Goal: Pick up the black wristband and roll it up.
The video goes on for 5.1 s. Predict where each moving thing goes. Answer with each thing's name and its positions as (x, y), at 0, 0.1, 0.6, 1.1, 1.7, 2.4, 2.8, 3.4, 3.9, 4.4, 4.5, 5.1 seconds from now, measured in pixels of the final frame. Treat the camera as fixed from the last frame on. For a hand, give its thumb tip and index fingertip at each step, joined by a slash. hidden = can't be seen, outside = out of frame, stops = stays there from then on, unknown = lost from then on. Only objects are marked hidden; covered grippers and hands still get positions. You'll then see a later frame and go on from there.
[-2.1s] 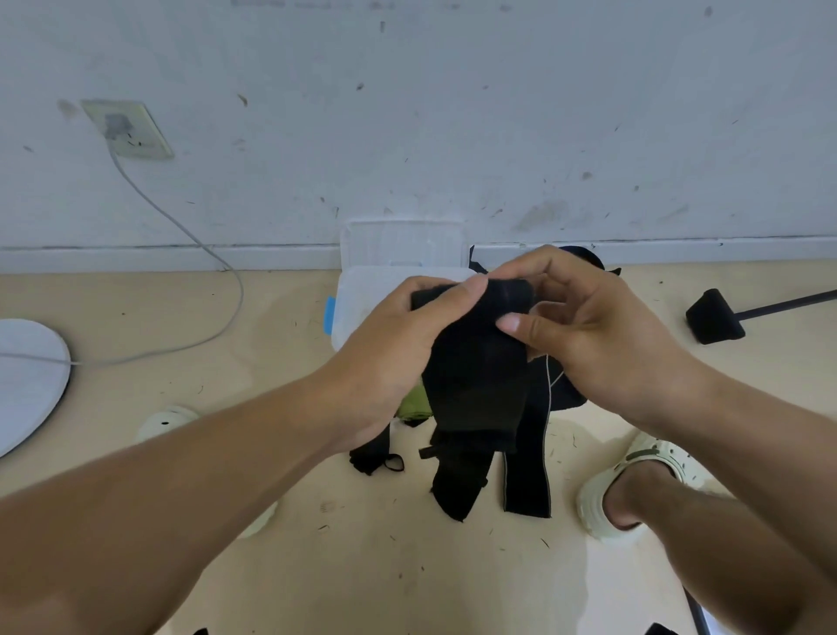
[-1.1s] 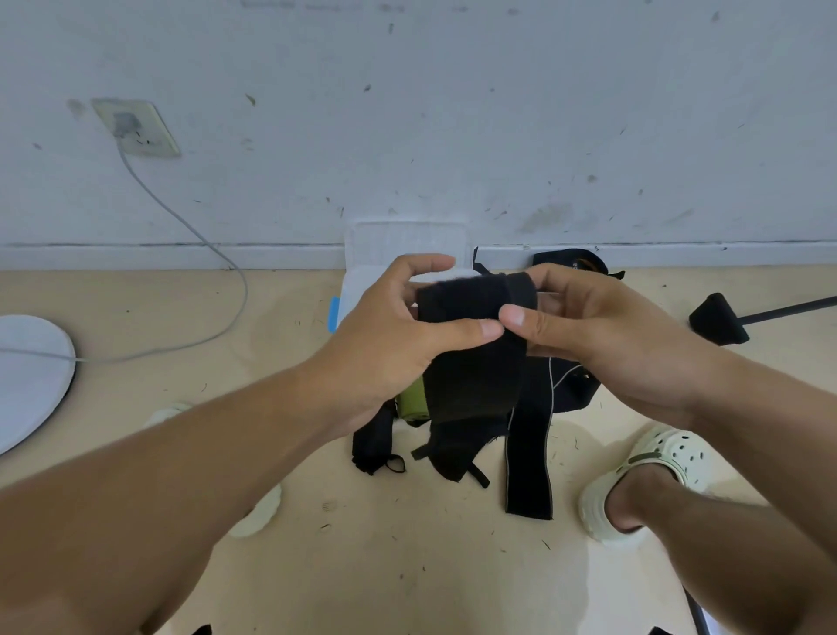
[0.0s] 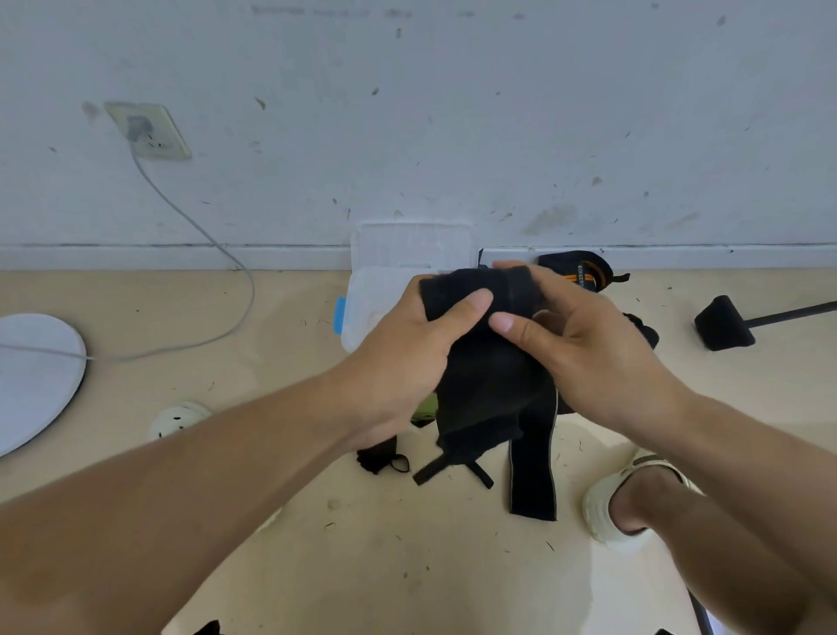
left hand: (480, 288)/(477, 282) (488, 284)/(480, 280) (470, 292)/(471, 283) (487, 337)/(485, 297) (491, 291)/(484, 297) (482, 310)/(484, 279) (468, 294)/(474, 292) (480, 285)/(477, 285) (479, 308)/(471, 286) (493, 314)/(475, 271) (499, 309)/(473, 274) (490, 326)/(482, 281)
right hand: (493, 315)/(483, 272) (500, 310)/(491, 280) (509, 306)/(484, 268) (509, 341)/(486, 301) (505, 329)/(500, 273) (503, 276)/(485, 260) (485, 297)/(478, 273) (495, 317)/(487, 289) (484, 296)/(484, 266) (498, 312)/(479, 294) (499, 308)/(482, 286) (501, 290)/(468, 294)

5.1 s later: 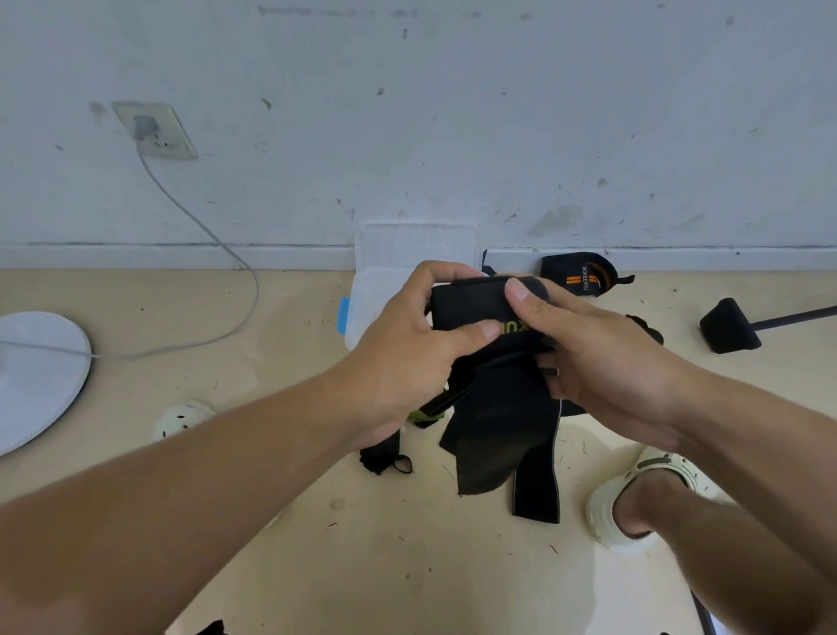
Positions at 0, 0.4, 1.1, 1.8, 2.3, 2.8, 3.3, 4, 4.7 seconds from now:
black wristband with yellow lettering: (494, 348) (495, 348) (492, 330) (495, 354) (495, 315) (492, 331) (496, 330) (485, 309) (476, 356)
left hand: (497, 327)/(489, 282) (497, 294)/(495, 302) (499, 342)/(488, 281) (493, 367)/(499, 307) (513, 335)/(489, 299) (466, 353)/(484, 310) (457, 354)/(468, 325) (476, 328)/(480, 285) (476, 306)/(493, 310)
right hand: (508, 291)/(475, 294) (505, 327)/(488, 294) (503, 271)/(489, 268) (488, 313)/(492, 278) (518, 298)/(502, 240) (472, 350)/(492, 298) (485, 312)/(524, 293) (494, 269)/(500, 254) (470, 330)/(491, 243)

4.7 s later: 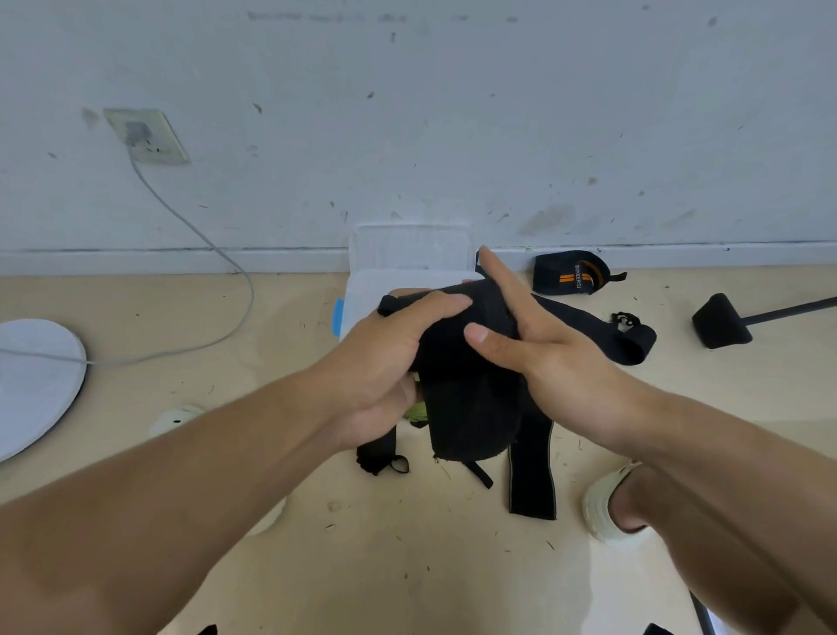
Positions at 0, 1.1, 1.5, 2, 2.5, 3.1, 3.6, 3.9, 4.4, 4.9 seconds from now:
black wristband with yellow lettering: (464, 354) (484, 372) (480, 357) (451, 323) (463, 325) (453, 339) (451, 363) (461, 377) (438, 354) (460, 352)
left hand: (464, 305)/(481, 308) (505, 308)/(467, 331) (493, 299)/(491, 323) (455, 283)/(465, 290) (478, 357)/(464, 285) (422, 304)/(434, 320) (427, 333)/(437, 351) (429, 349)/(443, 381) (393, 359)/(407, 353) (464, 360)/(466, 280)
right hand: (458, 329)/(478, 242) (466, 421)/(470, 347) (449, 402)/(470, 314) (480, 325)/(470, 286) (476, 292)/(454, 307) (444, 355)/(441, 301) (439, 360)/(451, 323) (444, 371)/(449, 358) (432, 369)/(448, 314) (458, 342)/(451, 341)

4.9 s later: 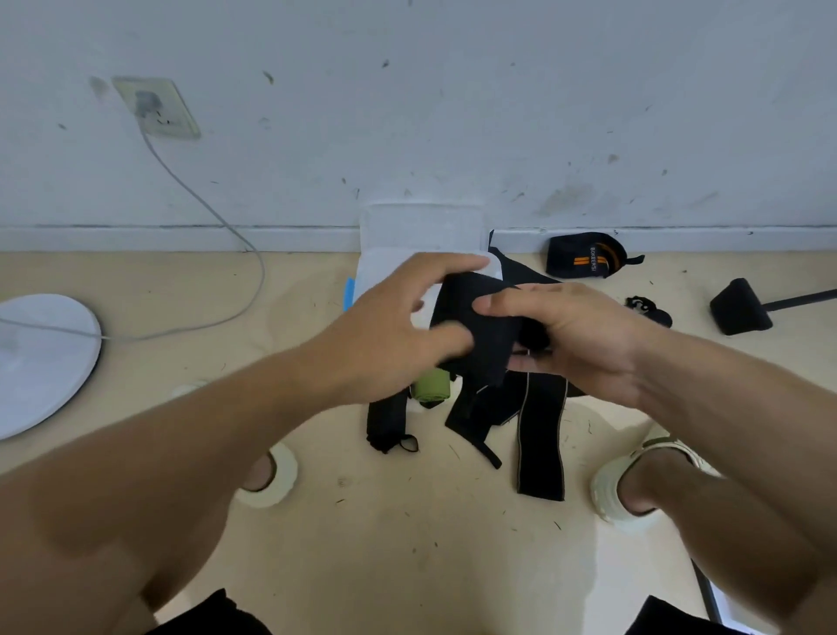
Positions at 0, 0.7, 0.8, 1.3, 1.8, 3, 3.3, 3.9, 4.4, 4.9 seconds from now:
black wristband with yellow lettering: (479, 327) (486, 358) (484, 359) (476, 318) (475, 345) (499, 314) (477, 323) (491, 284) (472, 317) (467, 337)
left hand: (483, 334)/(486, 253) (479, 401)/(465, 330) (473, 403)/(456, 337) (470, 345)/(426, 280) (475, 370)/(457, 313) (508, 373)/(494, 282) (496, 383)/(469, 276) (509, 299)/(469, 315) (494, 334)/(502, 343) (501, 357)/(489, 356)
right hand: (476, 316)/(468, 317) (501, 363)/(485, 338) (511, 364)/(495, 332) (576, 333)/(568, 302) (470, 340)/(472, 314) (460, 327)/(454, 329) (476, 316)/(462, 321) (492, 278)/(498, 286) (451, 382)/(480, 299) (466, 341)/(463, 356)

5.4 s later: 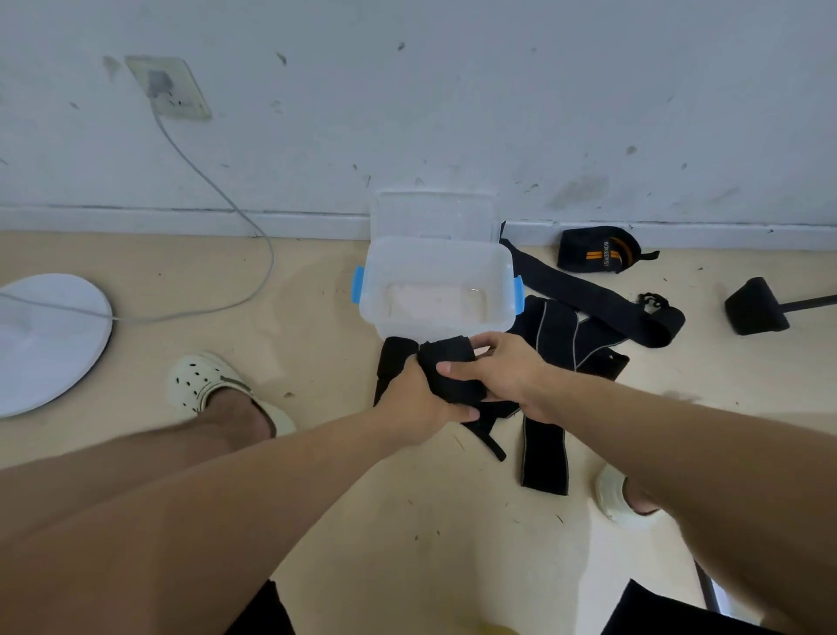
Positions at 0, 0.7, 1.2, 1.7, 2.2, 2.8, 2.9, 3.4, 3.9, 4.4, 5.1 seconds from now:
black wristband with yellow lettering: (451, 367) (438, 424) (430, 412) (415, 406) stops
black wrap with grey trim: (556, 340) (556, 340) (556, 340) (556, 340) (556, 340) (552, 358) (555, 356) (524, 357) (511, 377) (497, 381) (694, 246)
black wristband with white logo: (489, 416) (489, 416) (489, 416) (489, 416) (489, 416) (489, 416) (489, 416) (489, 416) (489, 416) (489, 416) (569, 389)
left hand: (485, 417)/(449, 362) (394, 435)/(385, 396) (391, 431)/(388, 390) (373, 418)/(378, 354) (385, 416)/(385, 357) (473, 445)/(479, 409) (473, 446)/(476, 413) (493, 379)/(477, 380) (458, 386)/(456, 396) (460, 393)/(463, 406) (622, 203)/(612, 221)
right hand: (437, 372)/(457, 354) (432, 415)/(458, 413) (425, 408)/(465, 369) (416, 398)/(446, 359) (425, 386)/(449, 362) (522, 386)/(579, 381) (531, 379)/(582, 383) (488, 411)/(493, 416) (534, 393)/(539, 383) (513, 401)/(526, 412) outside/(836, 116)

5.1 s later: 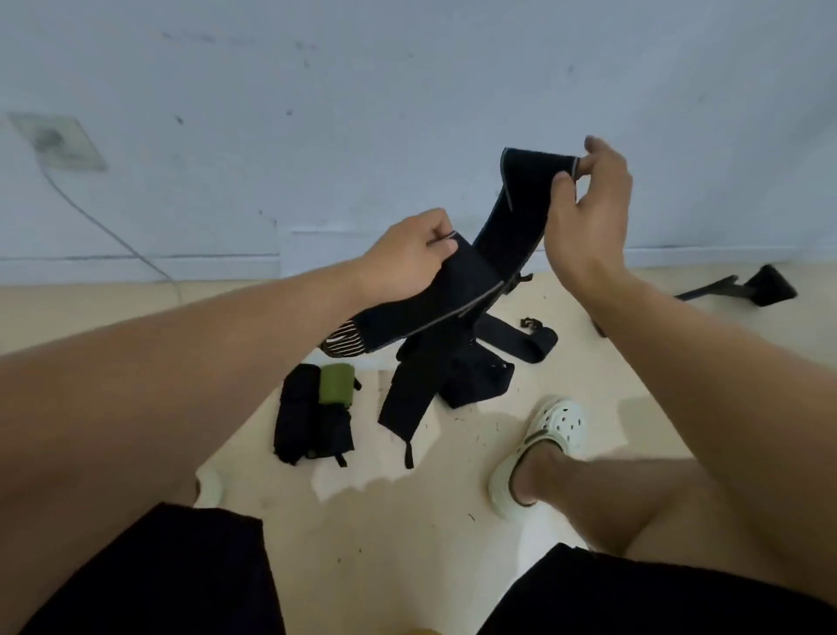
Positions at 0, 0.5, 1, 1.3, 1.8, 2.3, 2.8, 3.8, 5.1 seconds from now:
black wrap with grey trim: (484, 268) (418, 280) (383, 242) (387, 266) (384, 298) (357, 246) (324, 297) (383, 308) (318, 291)
black wristband with white logo: (418, 382) (401, 374) (413, 414) stops
left hand: (450, 240)/(443, 254) (400, 241)/(397, 254) (364, 205)/(359, 220) (373, 233)/(367, 243) (372, 304)/(348, 309) (332, 287)/(339, 291) (312, 274)/(326, 265) (314, 306)/(338, 275) (311, 239)/(317, 240)
right hand: (569, 179)/(566, 180) (418, 353)/(419, 323) (433, 363)/(437, 322) (402, 327)/(396, 280) (386, 281)/(395, 279) (402, 234)/(421, 212) (374, 258)/(388, 285) (339, 271)/(358, 321) (354, 278)/(369, 286)

